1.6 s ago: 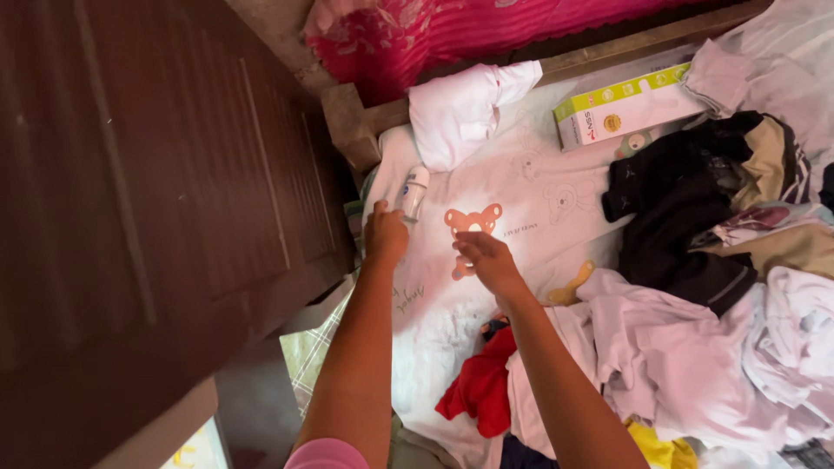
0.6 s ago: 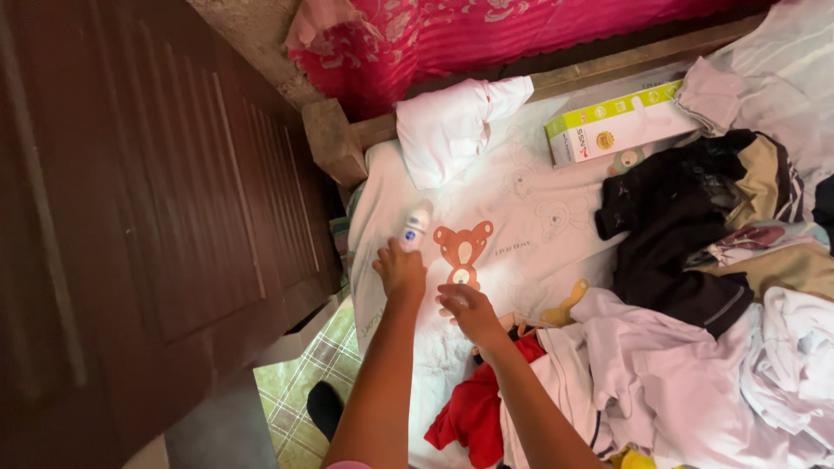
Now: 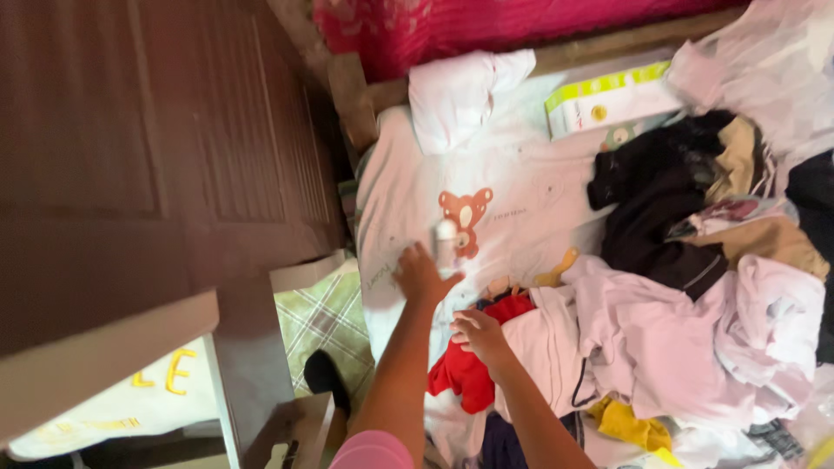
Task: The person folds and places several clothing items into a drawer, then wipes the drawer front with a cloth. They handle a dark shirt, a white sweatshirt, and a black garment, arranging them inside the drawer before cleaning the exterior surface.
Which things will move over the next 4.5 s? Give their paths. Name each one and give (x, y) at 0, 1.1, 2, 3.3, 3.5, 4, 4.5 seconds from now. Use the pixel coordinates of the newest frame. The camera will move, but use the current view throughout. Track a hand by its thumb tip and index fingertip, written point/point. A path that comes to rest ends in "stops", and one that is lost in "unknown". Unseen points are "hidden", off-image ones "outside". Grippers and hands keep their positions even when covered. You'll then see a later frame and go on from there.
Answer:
white roll-on deodorant bottle: (446, 245) (463, 306) outside (247, 380) (215, 413) outside outside
pale plastic drawer: (254, 417) (254, 417) (254, 417) (254, 417) (254, 417) (137, 437) (111, 428)
left hand: (460, 280)/(414, 245) (477, 339)/(461, 307) outside/(156, 431) (219, 365)/(226, 352) (213, 392)/(217, 373) outside outside
right hand: (460, 321)/(455, 316) (500, 327)/(517, 291) outside/(148, 450) outside outside outside/(207, 444) outside

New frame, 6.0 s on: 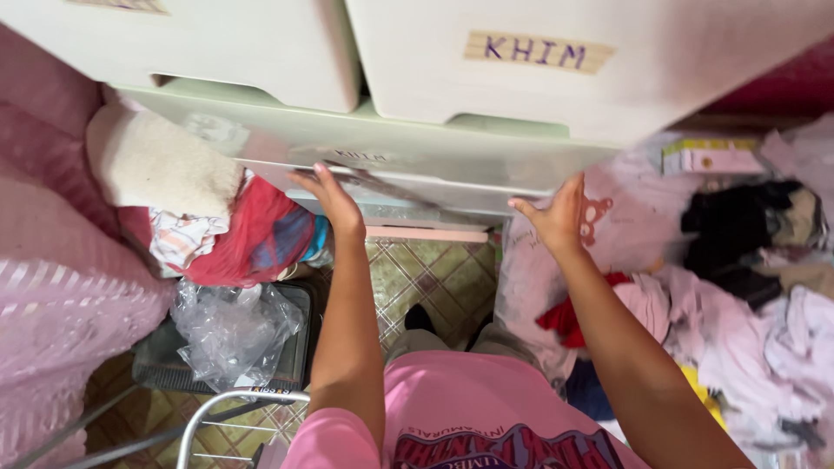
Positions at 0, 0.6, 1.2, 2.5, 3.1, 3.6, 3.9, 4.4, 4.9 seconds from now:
pale plastic drawer: (410, 190) (363, 164) stops
clear spray bottle with black trigger: hidden hidden (589, 458) outside outside outside outside (637, 443) (587, 337)
black and neon patterned cloth: hidden hidden outside outside outside outside outside (641, 457) (605, 341)
left hand: (316, 166)/(291, 172) (535, 357)/(536, 341) (558, 412)/(559, 403) outside outside outside outside (614, 436)/(628, 443) (574, 345)/(589, 338)
right hand: (512, 202)/(567, 170) (547, 380)/(559, 360) outside/(571, 466) outside outside outside outside (616, 467)/(623, 447) (602, 360)/(602, 336)

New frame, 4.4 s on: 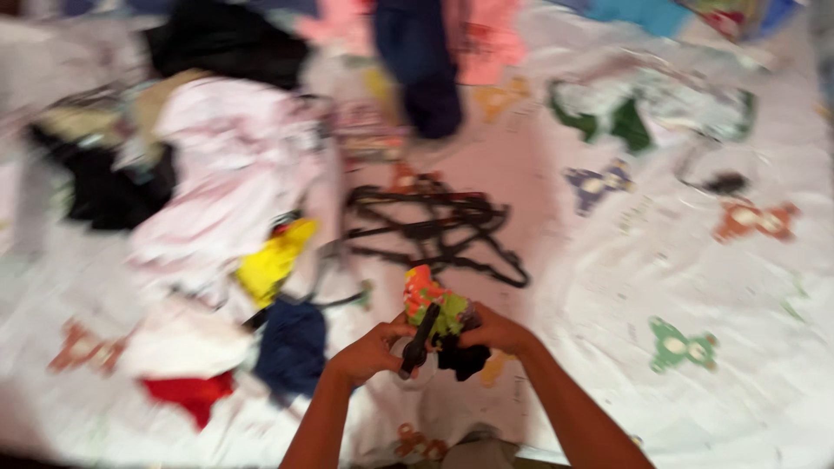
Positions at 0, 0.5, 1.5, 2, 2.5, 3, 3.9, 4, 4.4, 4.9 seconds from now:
clear spray bottle with black trigger: (420, 352) (253, 458) outside outside outside outside outside outside outside outside
black and neon patterned cloth: (446, 319) (286, 378) outside outside outside outside outside outside outside outside
left hand: (415, 375)/(426, 349) outside/(269, 429) outside outside outside outside outside outside outside outside
right hand: (462, 342)/(441, 319) (318, 377)/(291, 358) outside outside outside outside outside outside outside outside

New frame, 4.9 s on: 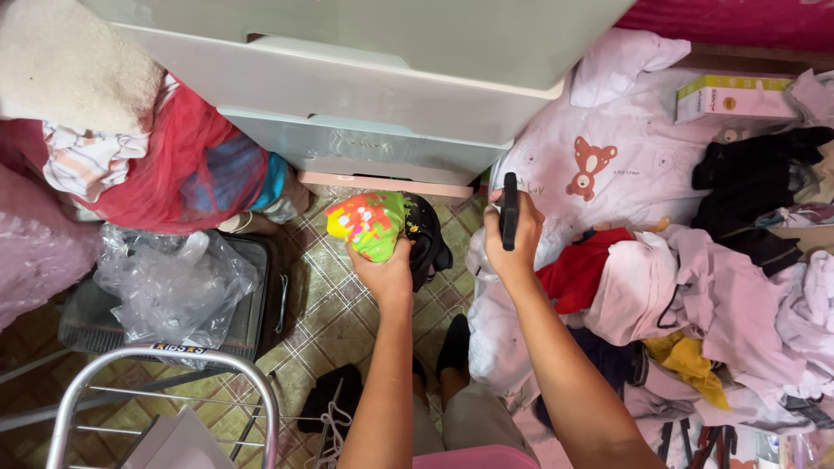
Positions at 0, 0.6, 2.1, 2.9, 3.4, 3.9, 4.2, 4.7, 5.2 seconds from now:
clear spray bottle with black trigger: (502, 229) (479, 246) (293, 191) (470, 227) (541, 208) (566, 207) stops
black and neon patterned cloth: (387, 231) (380, 240) (299, 262) (383, 240) (452, 227) (483, 196) (536, 178) (527, 116) (467, 130)
left hand: (403, 237)/(367, 227) (397, 244)/(353, 234) (316, 262)/(280, 262) (398, 245)/(368, 236) (464, 229)/(434, 219) (458, 206)/(478, 217) (460, 209)/(459, 188) (398, 217)/(401, 210) (390, 210)/(394, 205)
right hand: (493, 210)/(496, 202) (471, 228)/(472, 222) (266, 179)/(269, 166) (446, 223)/(478, 190) (528, 218)/(551, 183) (468, 231)/(499, 166) (526, 189)/(556, 161) (503, 118)/(547, 102) (438, 136)/(432, 113)

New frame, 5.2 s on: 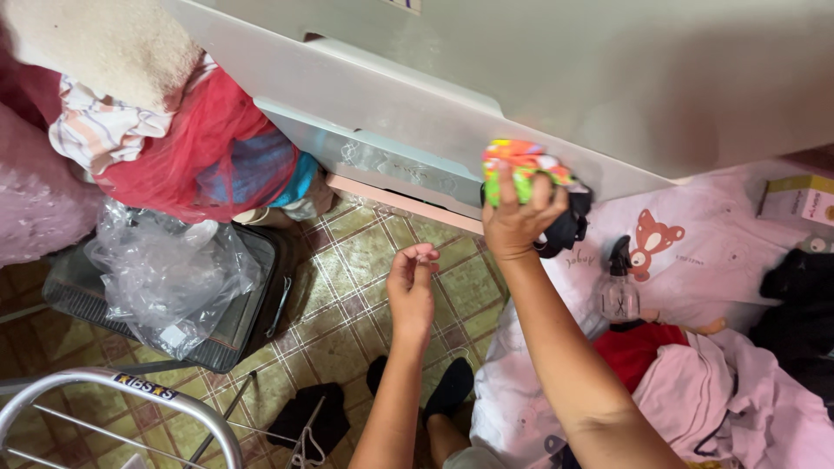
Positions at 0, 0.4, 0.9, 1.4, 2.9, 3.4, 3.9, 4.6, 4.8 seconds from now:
black and neon patterned cloth: (534, 189) (510, 202) (602, 214) (522, 182) (542, 196) (559, 180) (575, 202) (490, 166) (450, 163)
left hand: (426, 255)/(431, 249) (426, 261)/(431, 254) (437, 273)/(441, 263) (427, 266)/(431, 258) (434, 269)/(439, 261) (441, 272)/(446, 263) (439, 272)/(443, 262) (425, 271)/(429, 260) (408, 271)/(411, 261)
right hand: (498, 185)/(501, 163) (483, 202)/(451, 181) (580, 222)/(560, 200) (500, 188)/(477, 159) (527, 205)/(495, 172) (531, 185)/(514, 146) (564, 209)/(540, 179) (476, 167)/(440, 135) (429, 166)/(391, 135)

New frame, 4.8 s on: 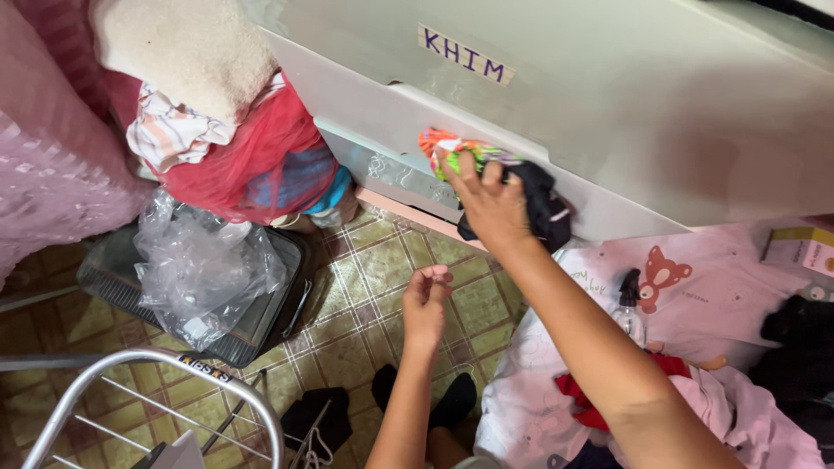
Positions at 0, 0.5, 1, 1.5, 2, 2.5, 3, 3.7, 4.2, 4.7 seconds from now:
black and neon patterned cloth: (495, 182) (523, 194) (434, 167) (549, 214) (441, 165) (485, 192) (545, 192) (475, 186) (595, 228) (474, 155)
left hand: (442, 280)/(445, 271) (448, 288)/(452, 277) (408, 267)/(413, 261) (417, 263)/(422, 256) (382, 269)/(387, 261) (392, 283)/(396, 275) (430, 285)/(434, 276) (414, 275)/(419, 268) (430, 282)/(435, 276) (390, 230)/(395, 224)
right hand: (475, 183)/(444, 152) (515, 202)/(482, 168) (432, 178)/(386, 143) (542, 225)/(525, 190) (429, 170)/(403, 136) (472, 199)/(442, 172) (545, 191)/(504, 165) (449, 185)/(420, 164) (583, 228)/(539, 205) (448, 154)/(406, 134)

